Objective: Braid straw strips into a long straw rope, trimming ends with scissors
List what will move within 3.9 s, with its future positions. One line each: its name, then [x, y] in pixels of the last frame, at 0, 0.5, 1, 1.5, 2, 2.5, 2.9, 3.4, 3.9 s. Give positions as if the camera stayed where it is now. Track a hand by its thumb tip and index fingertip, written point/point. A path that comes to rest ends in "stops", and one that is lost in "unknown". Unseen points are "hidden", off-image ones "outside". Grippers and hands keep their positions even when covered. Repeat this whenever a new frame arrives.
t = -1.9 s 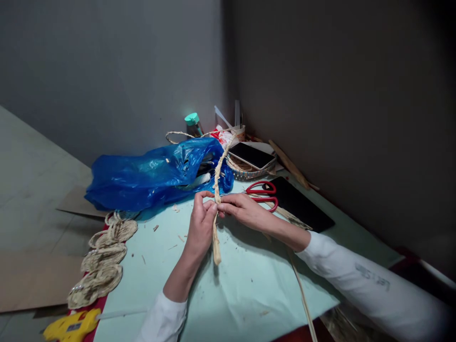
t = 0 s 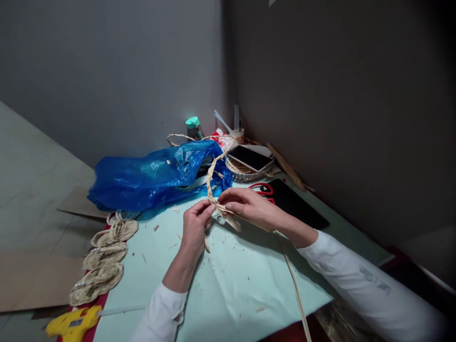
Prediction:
braided straw rope: [211, 173] [209, 174] [219, 175] [211, 171] [198, 170] [190, 171] [194, 172] stops
red-handled scissors: [261, 192] [261, 192] [261, 192] [243, 197] [237, 182] [221, 216] [222, 217] [223, 221] [225, 220]
left hand: [217, 205]/[218, 204] [214, 204]/[214, 206] [223, 209]/[220, 216] [214, 204]/[214, 207] [204, 199]/[206, 201] [200, 197]/[201, 197] [204, 200]/[202, 201] stops
right hand: [224, 207]/[218, 205] [222, 211]/[216, 207] [227, 198]/[223, 197] [248, 196]/[247, 193] [245, 195]/[240, 180] [221, 224]/[218, 206] [220, 222]/[216, 208] [220, 219]/[221, 215] [224, 217]/[222, 214]

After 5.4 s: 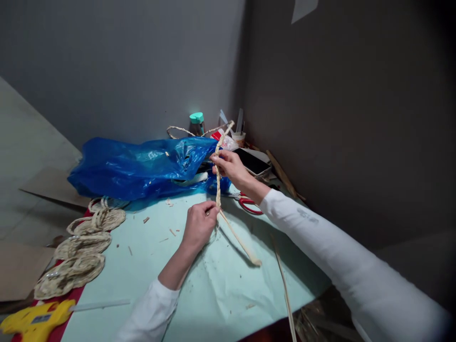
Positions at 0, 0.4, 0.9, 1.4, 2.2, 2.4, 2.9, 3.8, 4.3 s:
braided straw rope: [218, 169] [217, 169] [219, 167] [221, 167] [221, 166] [220, 166] [216, 172] [221, 165] [226, 164]
long thin straw strip: [286, 290] [286, 290] [273, 248] [309, 223] [288, 261] stops
wide flat straw strip: [281, 174] [281, 174] [281, 174] [281, 174] [276, 161] [274, 158] [234, 193] [224, 213] [228, 213]
left hand: [220, 208]/[220, 217] [216, 208]/[216, 210] [218, 208]/[215, 208] [218, 207]/[214, 208] [217, 206]/[213, 209] [217, 206]/[213, 210] [215, 201]/[211, 208] [221, 204]/[218, 208] [225, 206]/[221, 211]
right hand: [212, 159]/[212, 163] [227, 168]/[234, 172] [284, 252]/[281, 256] [294, 218]/[293, 227] unknown

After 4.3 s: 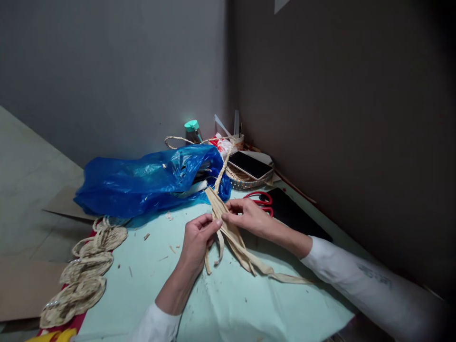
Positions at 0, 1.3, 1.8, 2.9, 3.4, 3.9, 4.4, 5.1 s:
braided straw rope: [222, 172] [220, 176] [222, 176] [219, 178] [226, 182] [216, 179] stops
wide flat straw strip: [228, 226] [228, 232] [229, 233] [314, 150] [287, 193] stops
left hand: [223, 220]/[221, 224] [225, 219]/[221, 221] [227, 221]/[224, 222] [224, 221]/[216, 229] [233, 226]/[230, 229] [222, 216]/[228, 212] [222, 217]/[227, 207] [222, 217]/[223, 212]
right hand: [223, 217]/[228, 220] [225, 220]/[230, 224] [225, 222]/[231, 226] [303, 137]/[300, 152] [222, 215]/[221, 219] [237, 223]/[242, 230] [233, 225]/[239, 231] [230, 224]/[237, 222]

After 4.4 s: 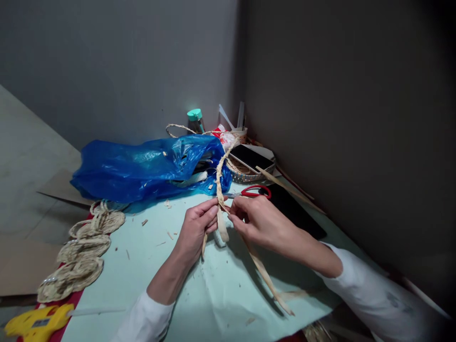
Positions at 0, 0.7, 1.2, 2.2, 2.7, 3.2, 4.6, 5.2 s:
left hand: [222, 206]/[227, 198] [222, 207]/[223, 202] [217, 208]/[219, 203] [219, 210]/[220, 205] [216, 214]/[217, 206] [212, 212]/[217, 213] [219, 209]/[225, 218] [213, 207]/[217, 219]
right hand: [232, 214]/[238, 221] [229, 213]/[236, 212] [220, 214]/[226, 230] [213, 214]/[209, 215] [214, 211]/[212, 223] [220, 203]/[226, 220] [226, 212]/[216, 201] [228, 218]/[223, 219]

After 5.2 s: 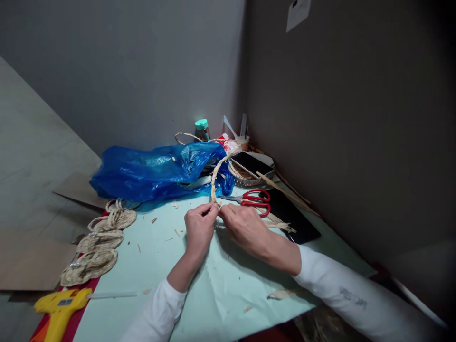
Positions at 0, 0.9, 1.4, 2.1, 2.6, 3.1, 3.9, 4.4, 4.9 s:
braided straw rope: [215, 173] [234, 173] [222, 173] [232, 165] [233, 167] [225, 173] [217, 175] [235, 177] [233, 173]
left hand: [217, 206]/[220, 217] [229, 208]/[228, 221] [222, 205]/[223, 211] [219, 213]/[223, 213] [226, 214]/[231, 211] [222, 208]/[222, 219] [219, 207]/[221, 211] [237, 218]/[236, 231] [230, 209]/[231, 216]
right hand: [230, 217]/[225, 218] [224, 189]/[232, 197] [215, 205]/[221, 215] [225, 196]/[223, 205] [225, 195]/[227, 204] [225, 208]/[223, 206] [218, 234]/[217, 237] [230, 185]/[234, 189] [228, 186]/[228, 197]

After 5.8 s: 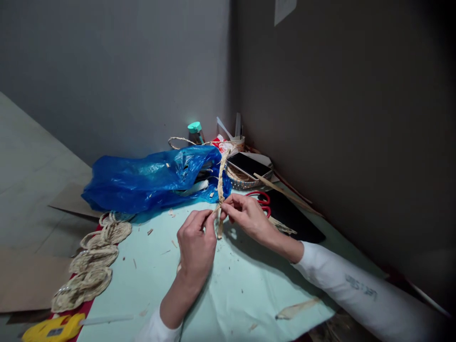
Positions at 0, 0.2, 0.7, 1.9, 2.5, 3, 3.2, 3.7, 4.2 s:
braided straw rope: [222, 174] [220, 173] [220, 170] [208, 180] [230, 183] [219, 179] [220, 180] [227, 171] [220, 173]
left hand: [213, 215]/[218, 216] [218, 221]/[222, 218] [228, 229]/[236, 223] [216, 215]/[218, 217] [231, 222]/[234, 228] [218, 213]/[218, 212] [217, 214]/[210, 203] [215, 220]/[220, 222] [217, 214]/[219, 217]
right hand: [221, 206]/[221, 214] [223, 204]/[222, 213] [223, 201]/[226, 207] [217, 240]/[215, 243] [225, 194]/[234, 205] [212, 217]/[217, 224] [215, 215]/[220, 225] [221, 204]/[219, 214] [218, 212]/[218, 221]

